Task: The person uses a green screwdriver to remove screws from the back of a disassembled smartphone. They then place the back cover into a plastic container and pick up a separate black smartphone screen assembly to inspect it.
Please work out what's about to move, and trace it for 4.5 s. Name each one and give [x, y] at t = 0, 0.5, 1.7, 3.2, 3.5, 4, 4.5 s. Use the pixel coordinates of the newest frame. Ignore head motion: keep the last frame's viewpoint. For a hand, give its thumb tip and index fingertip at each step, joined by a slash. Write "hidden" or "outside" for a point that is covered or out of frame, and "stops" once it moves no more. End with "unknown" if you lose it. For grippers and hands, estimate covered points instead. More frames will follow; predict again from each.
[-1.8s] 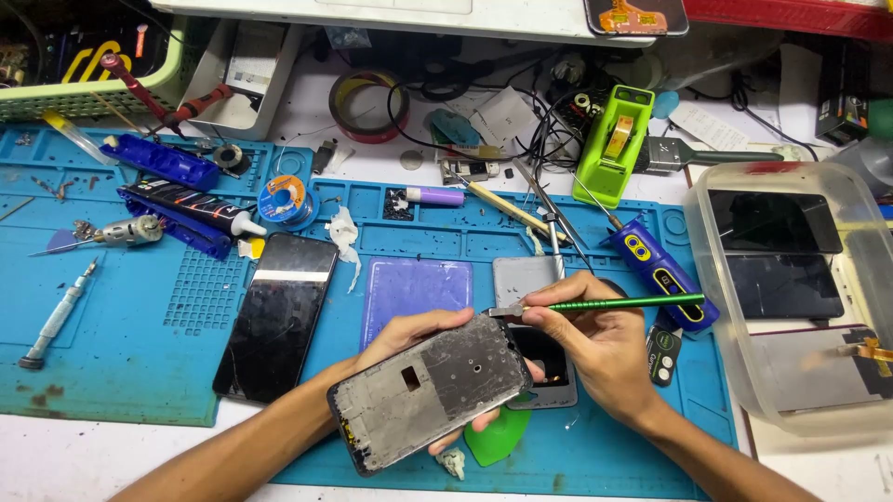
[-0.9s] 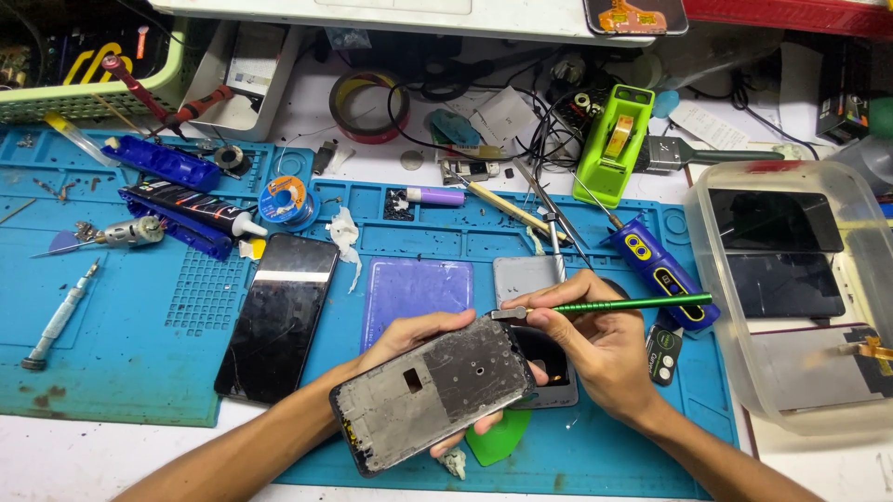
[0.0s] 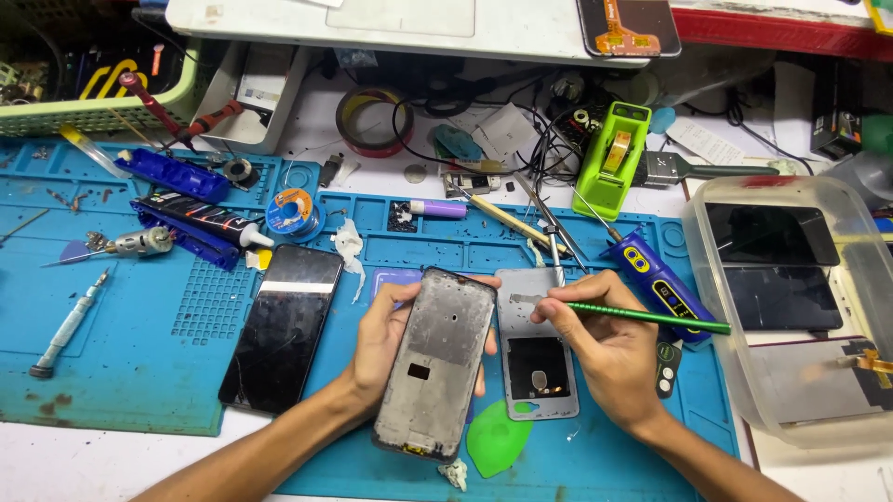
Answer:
grey smartphone mid-frame: [435, 363] [458, 365] [410, 296] [426, 305] stops
green-handled precision blade tool: [621, 312] [554, 367] [539, 377] [540, 387] [540, 377] stops
left hand: [417, 279]/[500, 287] [416, 289]/[484, 268] [422, 281]/[438, 244] [448, 304]/[447, 264] [451, 307]/[448, 261] stops
right hand: [547, 308]/[552, 299] [513, 337]/[508, 316] [507, 361]/[501, 336] [503, 360]/[506, 355] [506, 352]/[507, 345] stops

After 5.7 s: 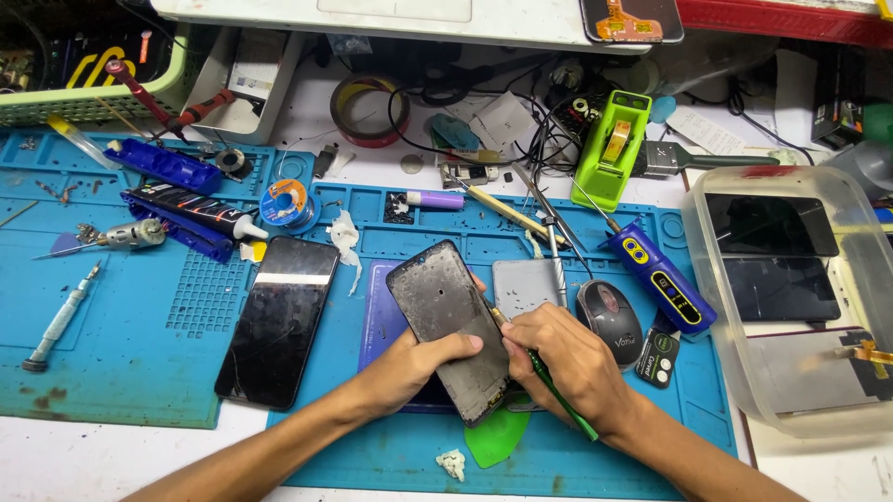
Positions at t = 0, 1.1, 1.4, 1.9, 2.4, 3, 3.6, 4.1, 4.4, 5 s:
grey smartphone mid-frame: [451, 332] [469, 369] [471, 369] [473, 370] [464, 379] [467, 375] [467, 375] [466, 372] [459, 379] [437, 375]
left hand: [477, 337]/[485, 292] [471, 334]/[480, 330] [473, 331]/[486, 322] [475, 335]/[491, 332] [470, 342]/[470, 343] [472, 339]/[495, 329] [473, 337]/[498, 315] [471, 337]/[473, 343] [468, 340]/[489, 353] [450, 333]/[494, 324]

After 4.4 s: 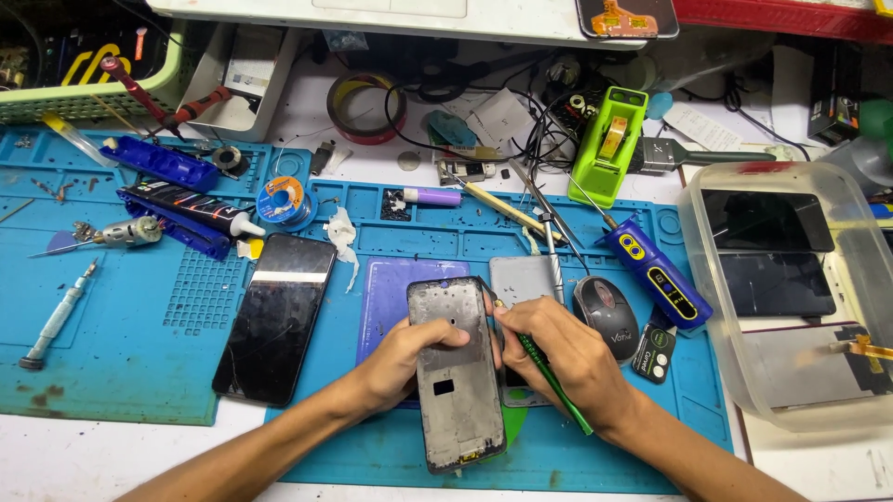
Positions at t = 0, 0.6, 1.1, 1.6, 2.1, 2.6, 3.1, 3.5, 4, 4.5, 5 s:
grey smartphone mid-frame: [456, 374] [434, 370] [438, 378] [444, 384] stops
green-handled precision blade tool: [536, 357] [540, 351] [546, 358] [558, 372] [561, 365] [567, 355] [566, 355] [550, 369] [555, 358] [547, 375] [546, 374]
left hand: [464, 335]/[485, 347] [447, 328]/[490, 319] [455, 344]/[482, 377] [465, 356]/[495, 357] [461, 364]/[491, 363] [456, 348]/[496, 351] [456, 349]/[496, 352] [461, 351]/[482, 378] [456, 344]/[478, 376] [459, 352]/[482, 382] [460, 352]/[481, 385]
right hand: [501, 339]/[497, 316] [502, 336]/[493, 314] [507, 341]/[501, 322] [516, 349]/[511, 336] [520, 345]/[509, 332] [534, 330]/[516, 322] [531, 330]/[513, 325] [511, 351]/[503, 341] [524, 334]/[522, 324] [511, 355]/[505, 344] [507, 356]/[504, 347]

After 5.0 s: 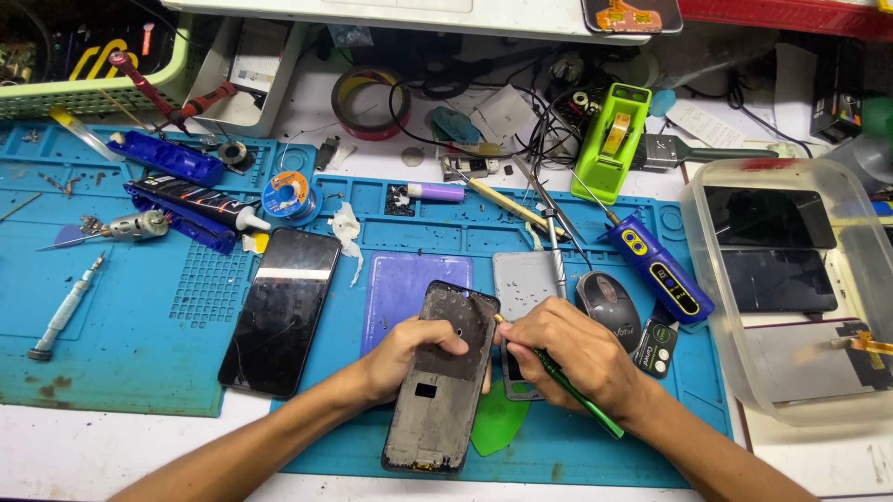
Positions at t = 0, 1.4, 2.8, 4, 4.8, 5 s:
green-handled precision blade tool: [550, 365] [561, 355] [562, 355] [565, 348] stops
left hand: [464, 345]/[484, 377] [461, 344]/[492, 352] [460, 344]/[494, 351] [459, 345]/[493, 352] [460, 345]/[487, 361] [459, 343]/[490, 353]
right hand: [511, 347]/[509, 339] [519, 334]/[513, 319] [519, 335]/[516, 318] [529, 334]/[518, 313] [526, 326]/[511, 318] [520, 330]/[506, 316]

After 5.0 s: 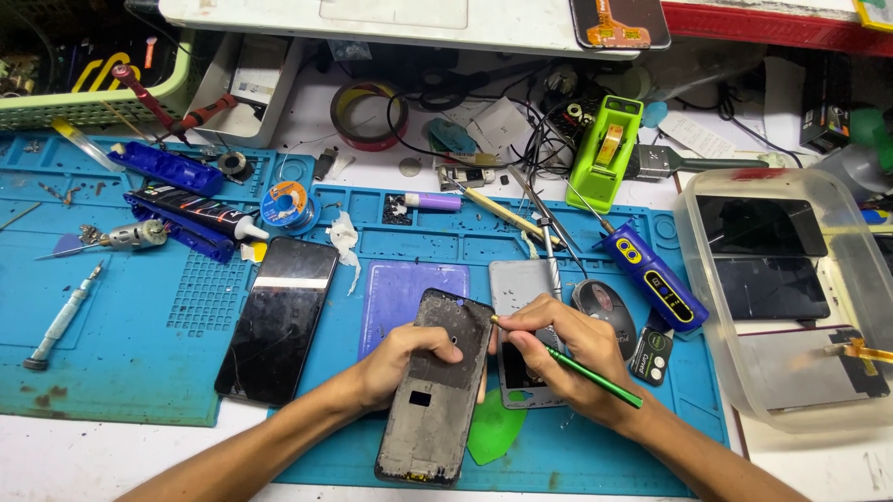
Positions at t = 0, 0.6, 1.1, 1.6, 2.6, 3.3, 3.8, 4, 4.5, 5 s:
grey smartphone mid-frame: [434, 386] [438, 386] [441, 383] [439, 379] [437, 381] [429, 279] [437, 296] [450, 312] [437, 300] [428, 289]
green-handled precision blade tool: [555, 354] [550, 355] [550, 343] [549, 357] [568, 355] [565, 326] [563, 320] [563, 330] [567, 315] [578, 305]
left hand: [456, 352]/[486, 362] [458, 352]/[486, 366] [458, 347]/[491, 353] [458, 345]/[483, 379] [458, 348]/[494, 344] [408, 251]/[397, 204] [423, 259]/[427, 211] [449, 284]/[455, 230] [421, 263]/[425, 215] [406, 255]/[407, 207]
right hand: [516, 338]/[502, 324] [512, 344]/[498, 325] [517, 334]/[513, 312] [511, 343]/[512, 328] [534, 333]/[533, 323] [535, 307]/[532, 296] [519, 307]/[515, 285] [510, 315]/[514, 300] [533, 294]/[525, 295] [554, 284]/[535, 285]

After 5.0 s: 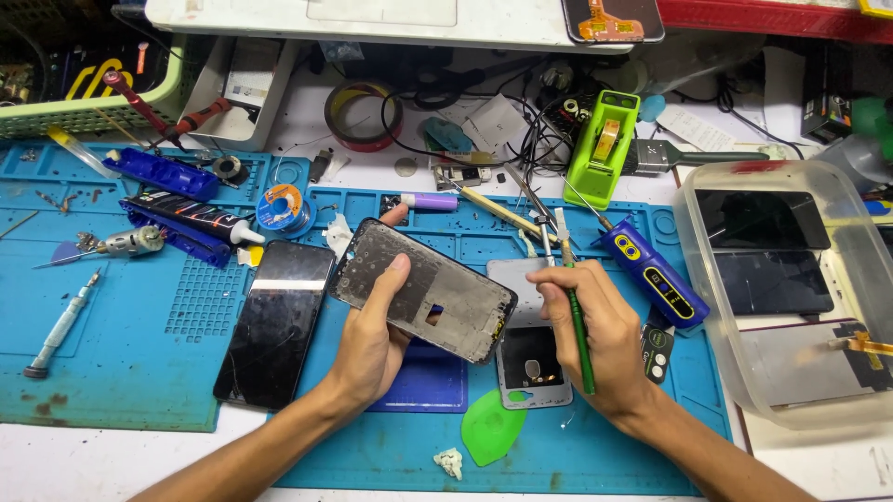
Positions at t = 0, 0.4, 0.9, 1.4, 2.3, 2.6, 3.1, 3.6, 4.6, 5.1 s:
grey smartphone mid-frame: [423, 290] [421, 290] [421, 294] [429, 303] [424, 278] [418, 276] [368, 250] [384, 257] [398, 265] [397, 267]
green-handled precision blade tool: [575, 304] [571, 309] [556, 326] [558, 325] [555, 345] [567, 344] [507, 351] [484, 346] stops
silver screwdriver with black cap: [548, 255] [548, 255] [548, 255] [548, 255] [548, 255] [548, 255] [548, 255] [548, 255] [545, 302] [540, 306]
left hand: [400, 257]/[400, 208] [401, 256]/[398, 205] [400, 260]/[398, 202] [417, 287]/[417, 222] [467, 342]/[458, 234] [477, 314]/[487, 288] [437, 272]/[432, 256] [447, 283]/[441, 272] [461, 290]/[459, 284] [459, 289]/[458, 283]
right hand: [550, 283]/[531, 285] [545, 294]/[524, 278] [520, 314]/[516, 302] [513, 324]/[526, 316] [511, 346]/[512, 327] [522, 359]/[515, 318] [495, 327]/[481, 319] [526, 288]/[531, 258] [528, 307]/[526, 292] [524, 310]/[520, 297]

